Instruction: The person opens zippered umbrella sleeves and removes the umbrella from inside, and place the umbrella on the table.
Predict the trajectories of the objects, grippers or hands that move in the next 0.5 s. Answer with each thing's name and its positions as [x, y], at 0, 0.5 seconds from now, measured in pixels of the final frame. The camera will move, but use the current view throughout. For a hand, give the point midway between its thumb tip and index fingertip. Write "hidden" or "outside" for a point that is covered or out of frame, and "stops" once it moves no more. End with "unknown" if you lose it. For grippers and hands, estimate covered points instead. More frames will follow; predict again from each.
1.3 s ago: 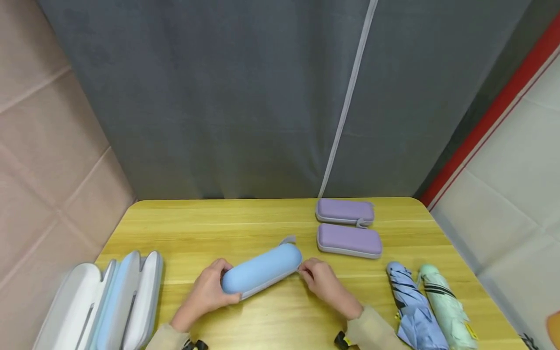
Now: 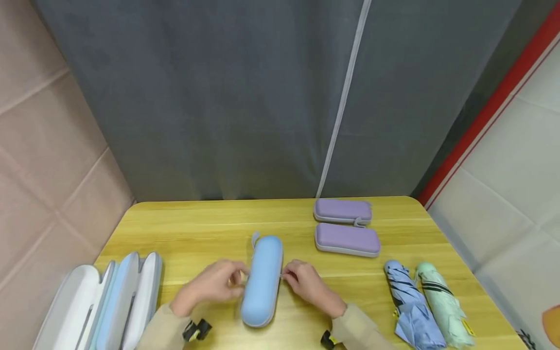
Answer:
left hand: [247, 279] [265, 246]

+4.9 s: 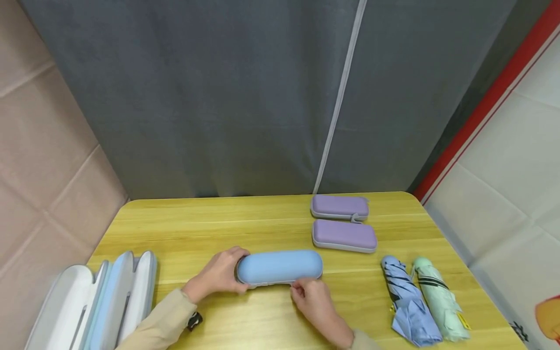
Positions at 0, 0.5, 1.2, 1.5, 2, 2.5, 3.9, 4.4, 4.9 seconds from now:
light blue zippered umbrella case: [280, 267] [280, 268] [278, 269] [281, 272] [280, 279] [274, 281] [272, 278] [267, 278] [264, 279]
left hand: [249, 273] [249, 273] [250, 274] [249, 270] [256, 249] [269, 242] [261, 265] [262, 264] [257, 264]
right hand: [293, 292] [279, 293] [301, 259] [308, 275] [300, 301] [284, 307] [276, 270] [273, 270] [278, 264]

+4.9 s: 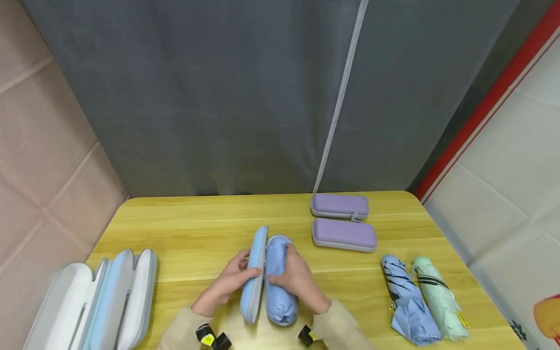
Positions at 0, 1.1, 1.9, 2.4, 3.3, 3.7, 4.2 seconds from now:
light blue zippered umbrella case: [264, 277] [257, 274] [185, 275] [178, 279] [168, 283] stops
plain light blue folded umbrella: [280, 280] [298, 281] [375, 300] [391, 301] [383, 302] stops
left hand: [257, 263] [245, 260] [173, 260] [171, 265] [223, 244] [287, 232] [311, 228]
right hand: [278, 263] [298, 265] [374, 284] [388, 286] [375, 255] [372, 240] [370, 239]

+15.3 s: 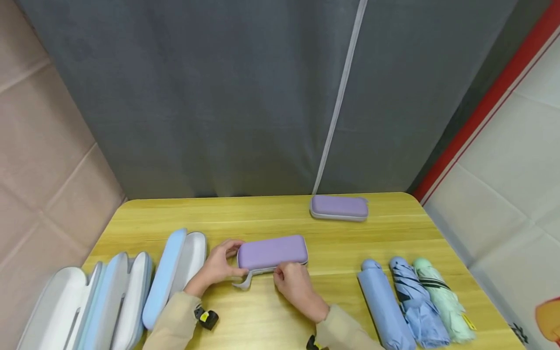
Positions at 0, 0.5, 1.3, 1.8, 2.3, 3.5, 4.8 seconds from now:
purple zippered umbrella case: [272, 254] [272, 254] [272, 253] [273, 261] [271, 269] [264, 273] [259, 272]
left hand: [245, 259] [245, 260] [243, 253] [243, 249] [251, 241] [260, 254] [243, 259]
right hand: [277, 279] [270, 280] [295, 249] [295, 274] [282, 295] [282, 262] [265, 262]

